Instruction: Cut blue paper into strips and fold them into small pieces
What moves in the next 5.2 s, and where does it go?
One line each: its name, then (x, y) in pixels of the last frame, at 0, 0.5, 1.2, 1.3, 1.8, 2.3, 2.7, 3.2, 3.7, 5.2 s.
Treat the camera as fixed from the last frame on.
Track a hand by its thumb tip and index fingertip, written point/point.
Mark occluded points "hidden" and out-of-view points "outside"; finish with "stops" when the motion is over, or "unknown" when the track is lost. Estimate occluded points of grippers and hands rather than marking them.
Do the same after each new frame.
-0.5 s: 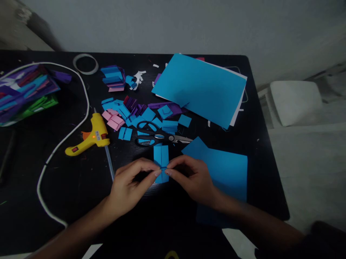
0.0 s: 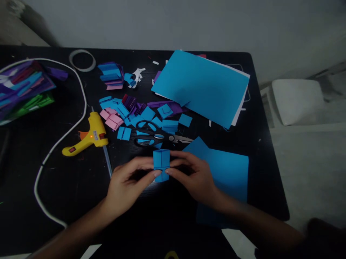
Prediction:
folded blue paper strip: (162, 165) (163, 179) (161, 164) (160, 165) (159, 170) (161, 174) (161, 174) (161, 177) stops
left hand: (157, 172)/(158, 162) (153, 175)/(160, 173) (158, 175)/(158, 174) (158, 175)/(158, 175) (156, 173)/(148, 165) (157, 172)/(159, 172) (156, 172)/(157, 159) (159, 173)/(159, 168) (158, 173)/(160, 169) (156, 174)/(159, 172)
right hand: (165, 172)/(167, 154) (167, 176)/(163, 169) (166, 175)/(169, 169) (166, 175)/(168, 169) (167, 173)/(169, 164) (163, 178)/(164, 161) (165, 173)/(163, 164) (165, 174)/(162, 167) (165, 173)/(162, 170) (165, 174)/(163, 173)

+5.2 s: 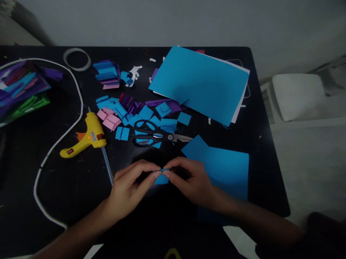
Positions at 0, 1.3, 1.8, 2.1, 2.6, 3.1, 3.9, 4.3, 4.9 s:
left hand: (156, 173)/(159, 171) (157, 176)/(160, 174) (157, 173)/(159, 174) (156, 173)/(158, 174) (158, 175)/(161, 176) (156, 175)/(160, 176) (157, 177)/(160, 179) (154, 174)/(157, 176) (155, 173)/(158, 176)
right hand: (165, 173)/(163, 172) (165, 175)/(164, 175) (165, 174)/(165, 174) (166, 172)/(166, 174) (165, 174)/(165, 176) (165, 173)/(165, 175) (165, 175)/(166, 178) (167, 173)/(167, 176) (167, 173)/(168, 177)

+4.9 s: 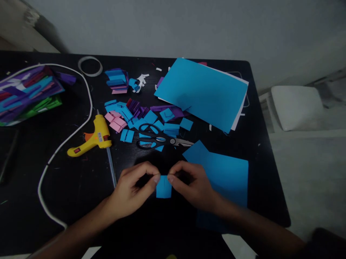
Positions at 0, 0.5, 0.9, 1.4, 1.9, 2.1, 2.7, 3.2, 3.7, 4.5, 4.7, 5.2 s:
folded blue paper strip: (164, 187) (163, 188) (163, 183) (164, 187) (166, 191) (165, 190) (165, 186) (165, 180) (164, 175) (171, 168) (174, 163) (172, 165)
left hand: (156, 176)/(159, 178) (158, 180)/(161, 183) (158, 175)/(159, 179) (159, 178)/(160, 181) (162, 186)/(159, 194) (163, 183)/(157, 194) (160, 178)/(157, 189) (156, 175)/(159, 162) (156, 177)/(160, 163) (161, 179)/(163, 171) (159, 179)/(164, 168) (158, 178)/(162, 165)
right hand: (168, 176)/(169, 180) (164, 183)/(165, 182) (165, 182)/(169, 185) (166, 182)/(170, 187) (165, 185)/(169, 191) (166, 182)/(169, 190) (165, 180)/(171, 188) (170, 175)/(166, 168) (175, 172)/(166, 159) (178, 158)/(178, 166) (183, 153)/(183, 163) (184, 152)/(183, 162)

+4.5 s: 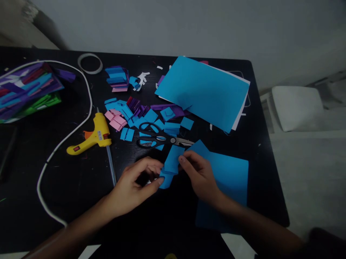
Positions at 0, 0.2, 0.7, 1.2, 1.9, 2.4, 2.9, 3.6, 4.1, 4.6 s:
folded blue paper strip: (171, 167) (174, 163) (172, 164) (176, 166) (180, 156) (176, 155) (173, 151) (180, 140) (186, 136) (182, 143)
black and blue scissors: (165, 139) (165, 139) (165, 139) (165, 139) (165, 139) (157, 132) (159, 129) (147, 152) (149, 156) (151, 159)
left hand: (161, 178)/(163, 170) (159, 178)/(164, 167) (158, 177)/(162, 164) (157, 176)/(158, 164) (161, 165)/(164, 166) (145, 138)/(153, 130) (147, 137)/(146, 134) (149, 173)/(141, 164) unknown
right hand: (178, 157)/(178, 166) (183, 152)/(183, 162) (184, 151)/(183, 162) (169, 172)/(171, 162) (176, 159)/(172, 155) (178, 143)/(165, 143) (180, 168)/(176, 146) (178, 154)/(185, 141) (187, 147)/(195, 134) (182, 152)/(188, 137)

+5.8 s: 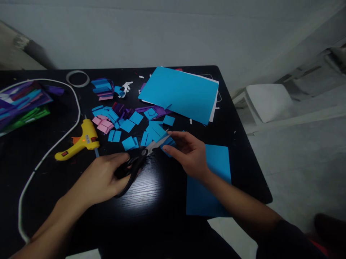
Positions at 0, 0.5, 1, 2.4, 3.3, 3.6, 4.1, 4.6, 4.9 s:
folded blue paper strip: (162, 137) (161, 137) (162, 138) (163, 149) (155, 160) (148, 159) (171, 127) (171, 131) (167, 134)
black and blue scissors: (143, 155) (143, 155) (142, 154) (125, 140) (131, 142) (114, 130) (135, 151) (140, 154) (143, 156)
left hand: (133, 170)/(127, 174) (136, 168)/(127, 175) (136, 168)/(127, 175) (138, 161)/(130, 163) (148, 166)/(141, 166) (137, 155)/(132, 154) (136, 173)/(122, 170) unknown
right hand: (164, 149)/(167, 134) (163, 149)/(167, 134) (163, 149)/(167, 134) (160, 152)/(165, 143) (158, 154)/(161, 146) (156, 163)/(152, 149) (177, 130)/(179, 125) (174, 133)/(178, 128) (168, 139)/(173, 134)

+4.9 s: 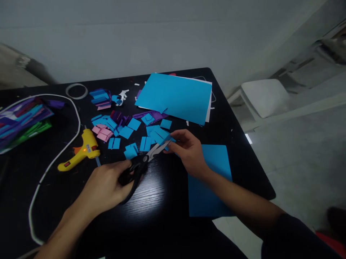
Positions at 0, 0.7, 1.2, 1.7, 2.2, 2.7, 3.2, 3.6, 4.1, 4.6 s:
folded blue paper strip: (164, 138) (164, 142) (164, 142) (165, 142) (166, 143) (168, 145) (160, 144) (153, 154) (153, 160) (152, 161)
black and blue scissors: (144, 160) (145, 160) (145, 159) (145, 159) (145, 159) (145, 158) (141, 146) (145, 149) stops
left hand: (138, 176)/(132, 178) (138, 174)/(130, 179) (138, 174)/(130, 178) (138, 174)/(130, 178) (139, 173)/(130, 179) (138, 173)/(130, 180) (137, 163)/(131, 160) (137, 163)/(135, 157) (148, 171)/(157, 156) (150, 166)/(145, 164)
right hand: (166, 143)/(171, 137) (163, 146)/(169, 140) (164, 147)/(168, 139) (164, 147)/(168, 139) (165, 146)/(168, 139) (164, 146)/(168, 139) (163, 148)/(162, 137) (157, 159)/(155, 146) (155, 165)/(152, 151) (153, 164)/(157, 156)

